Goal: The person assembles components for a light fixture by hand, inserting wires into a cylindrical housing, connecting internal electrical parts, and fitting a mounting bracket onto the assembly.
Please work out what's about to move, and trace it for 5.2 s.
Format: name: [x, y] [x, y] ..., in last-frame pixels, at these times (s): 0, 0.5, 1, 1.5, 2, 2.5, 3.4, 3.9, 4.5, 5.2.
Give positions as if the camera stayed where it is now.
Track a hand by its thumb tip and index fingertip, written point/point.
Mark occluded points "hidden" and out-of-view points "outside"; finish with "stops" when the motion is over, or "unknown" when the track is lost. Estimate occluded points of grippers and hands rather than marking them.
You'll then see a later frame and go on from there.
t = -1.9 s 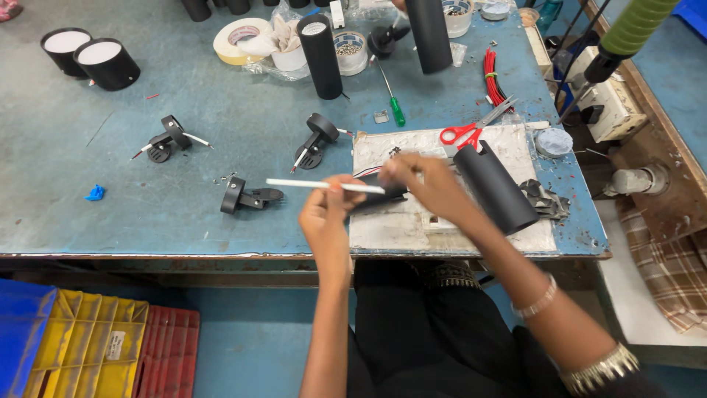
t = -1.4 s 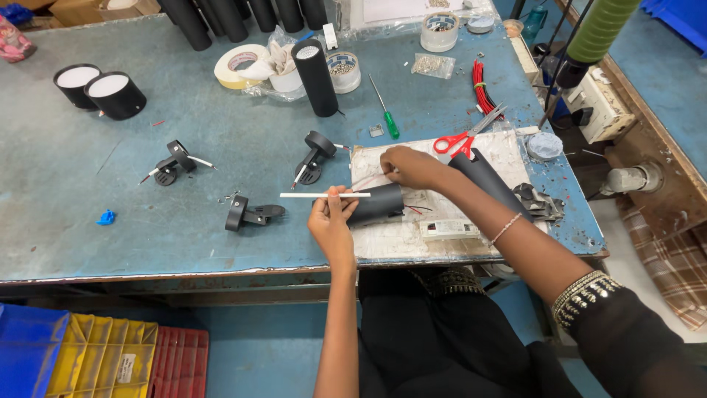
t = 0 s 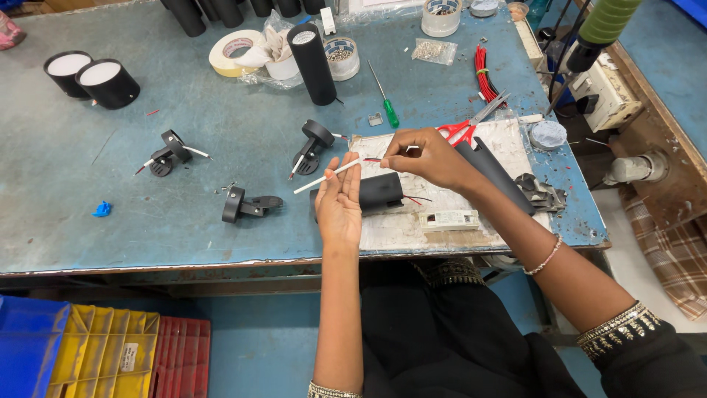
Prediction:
white wire sleeve: [328, 176] [324, 169] [329, 158] [341, 140] [331, 140] [374, 145] [374, 148] [372, 146] stops
left hand: [326, 171]/[337, 159] [330, 165]/[343, 163] [354, 152]/[357, 151] [381, 137]/[377, 131] [377, 131]/[374, 130] [416, 137]/[409, 127] [409, 143]/[403, 145] [411, 143]/[404, 145] [406, 141]/[399, 142] [405, 144]/[400, 136]
right hand: [387, 164]/[386, 166] [387, 171]/[389, 172] [388, 168]/[380, 157] [402, 158]/[394, 127] [420, 164]/[414, 138] [418, 163]/[411, 137] [416, 169]/[409, 142] [413, 170]/[406, 141] stops

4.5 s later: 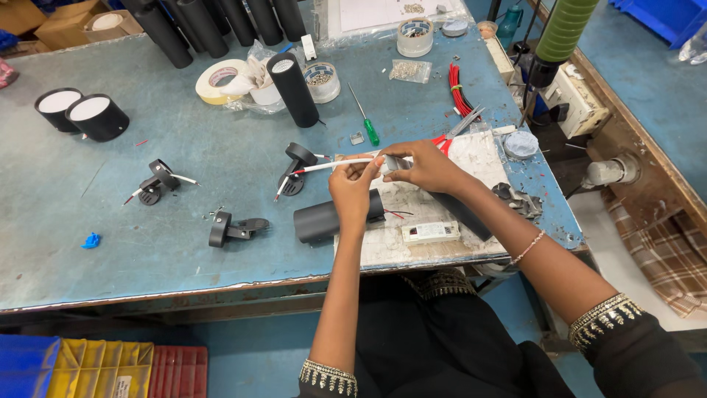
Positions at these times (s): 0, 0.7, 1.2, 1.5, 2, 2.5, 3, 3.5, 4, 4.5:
white wire sleeve: [342, 163] [342, 164] [345, 168] [341, 174] [340, 177] [335, 176] [334, 166] [325, 167] [332, 162] [336, 156]
grey LED driver with wires: [397, 164] [392, 165] [392, 172] [392, 173] [392, 174] [389, 171] [386, 169] stops
left hand: [379, 159]/[373, 160] [377, 162]/[373, 154] [382, 167]/[375, 174] [379, 170]/[374, 171] [374, 173]/[372, 173] [370, 171]/[365, 163] [368, 169]/[367, 165] [373, 172]/[362, 161] [371, 177]/[368, 164] [371, 176]/[369, 165]
right hand: [386, 184]/[381, 159] [383, 184]/[378, 159] [384, 190]/[379, 166] [383, 190]/[379, 165] [380, 192]/[376, 165] [376, 189]/[374, 163] [374, 185]/[374, 159] [371, 181]/[372, 161] [378, 180]/[374, 162] [381, 178]/[379, 167]

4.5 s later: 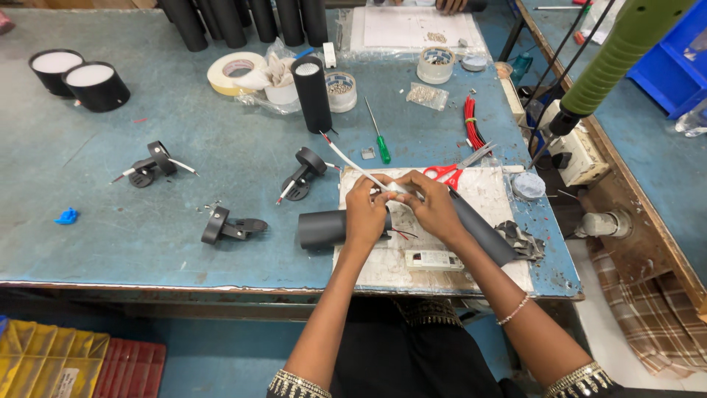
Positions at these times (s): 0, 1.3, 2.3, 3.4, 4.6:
white wire sleeve: [358, 168] [377, 132] [437, 109] [442, 138] [436, 120]
grey LED driver with wires: [401, 191] [407, 183] [426, 165] [421, 183] [419, 174]
left hand: [389, 194]/[389, 182] [389, 161]/[391, 155] [431, 172]/[429, 150] [426, 188]/[425, 167] [425, 180]/[419, 159]
right hand: [399, 197]/[398, 186] [408, 173]/[399, 169] [434, 161]/[442, 146] [436, 180]/[436, 167] [429, 164]/[437, 161]

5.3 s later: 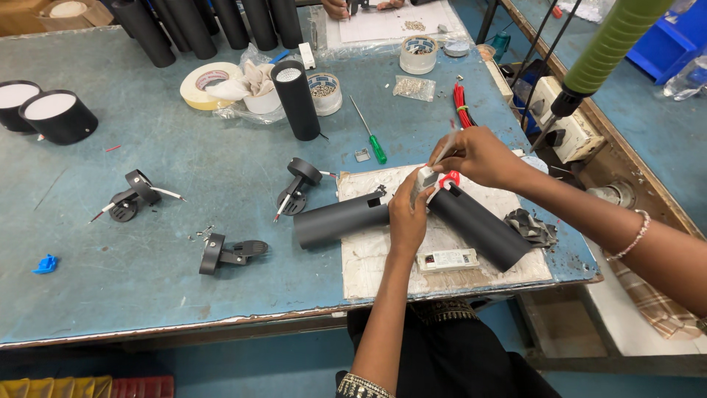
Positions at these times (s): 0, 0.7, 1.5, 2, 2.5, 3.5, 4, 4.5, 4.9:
white wire sleeve: [444, 150] [449, 124] [467, 125] [462, 143] [458, 151] [341, 300] [341, 318] [372, 281] [373, 289]
grey LED driver with wires: [423, 184] [427, 182] [430, 182] [426, 189] [427, 190] [399, 255] [405, 248] [410, 229] [410, 237]
black cylindrical housing: [478, 227] [478, 227] [478, 227] [478, 227] [478, 227] [470, 232] [430, 161] [403, 156] [403, 160]
left hand: [429, 187]/[420, 169] [430, 190]/[424, 167] [433, 191]/[428, 170] [430, 196]/[426, 173] [432, 197]/[427, 174] [398, 265]/[389, 253] [400, 271]/[391, 254] [412, 243]/[409, 232] [412, 253]/[406, 238]
right hand: [437, 168]/[433, 165] [440, 167]/[441, 163] [447, 172]/[449, 165] [440, 175]/[439, 170] [438, 183]/[442, 178] [467, 253]/[482, 214] [447, 188]/[414, 155] [430, 168]/[404, 155] [439, 279]/[438, 249]

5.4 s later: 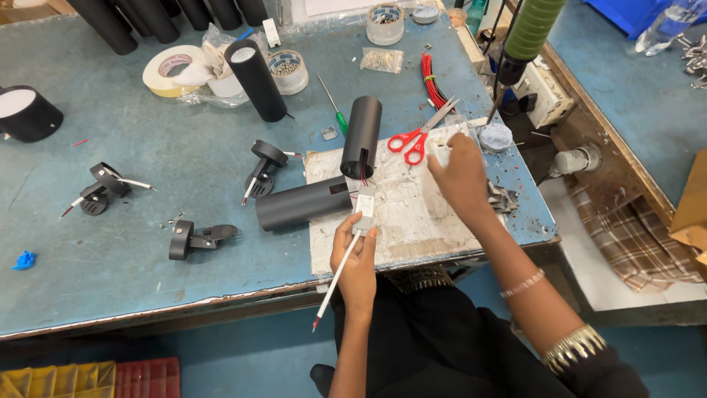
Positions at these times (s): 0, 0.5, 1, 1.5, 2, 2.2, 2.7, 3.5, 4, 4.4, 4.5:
white wire sleeve: [337, 275] [404, 272] [446, 261] [438, 239] [446, 254] [442, 251] [420, 226] [453, 249] [463, 257] [438, 262] [432, 264]
grey LED driver with wires: [363, 211] [394, 204] [396, 201] [398, 199] [399, 197] [398, 198] [397, 198] [410, 193] [420, 192] [403, 205] [403, 205]
left hand: [374, 232]/[362, 215] [397, 233]/[395, 207] [372, 197]/[389, 188] [392, 188]/[400, 181] [398, 188]/[404, 180] [397, 189]/[403, 179] [395, 190]/[402, 181] [410, 183]/[412, 180] [431, 186]/[386, 177] [443, 304]/[442, 298] [443, 308]/[444, 303]
right hand: [428, 157]/[448, 144] [397, 215]/[399, 209] [411, 223]/[408, 206] [418, 227]/[425, 223] [421, 220]/[414, 229] [429, 223]/[415, 230] [416, 225]/[421, 223] [481, 288]/[471, 284] [483, 304]/[474, 310] [462, 303]/[458, 315] [453, 311]/[451, 321]

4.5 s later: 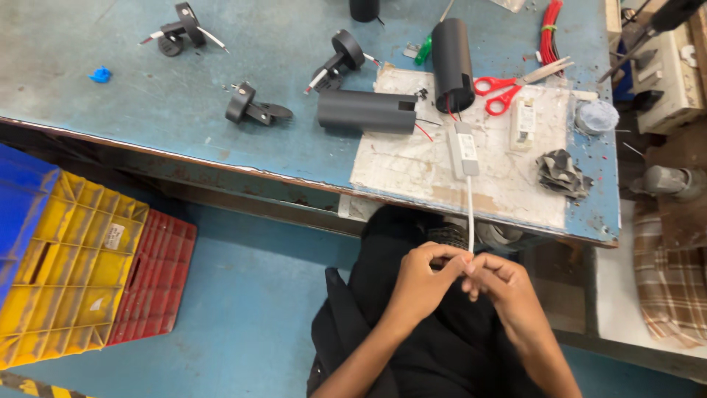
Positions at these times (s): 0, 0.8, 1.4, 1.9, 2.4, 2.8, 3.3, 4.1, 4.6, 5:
black cylindrical housing: [367, 113] [367, 113] [367, 113] [367, 113] [369, 114] [359, 130] [358, 117] [350, 98] stops
left hand: [466, 258]/[467, 255] [458, 240]/[454, 249] [453, 243]/[452, 248] [316, 145]/[319, 142] [378, 141]/[385, 86] [358, 150]/[364, 103] [357, 143]/[360, 92] [402, 163]/[412, 120] [490, 295]/[507, 264] [524, 322]/[537, 293]
right hand: [471, 268]/[464, 277] [459, 266]/[452, 278] [459, 263]/[450, 272] [462, 263]/[457, 274] [463, 264]/[460, 278] [456, 267]/[454, 281] [460, 264]/[458, 280] [458, 265]/[456, 279] [464, 265]/[461, 278] [450, 265]/[450, 279]

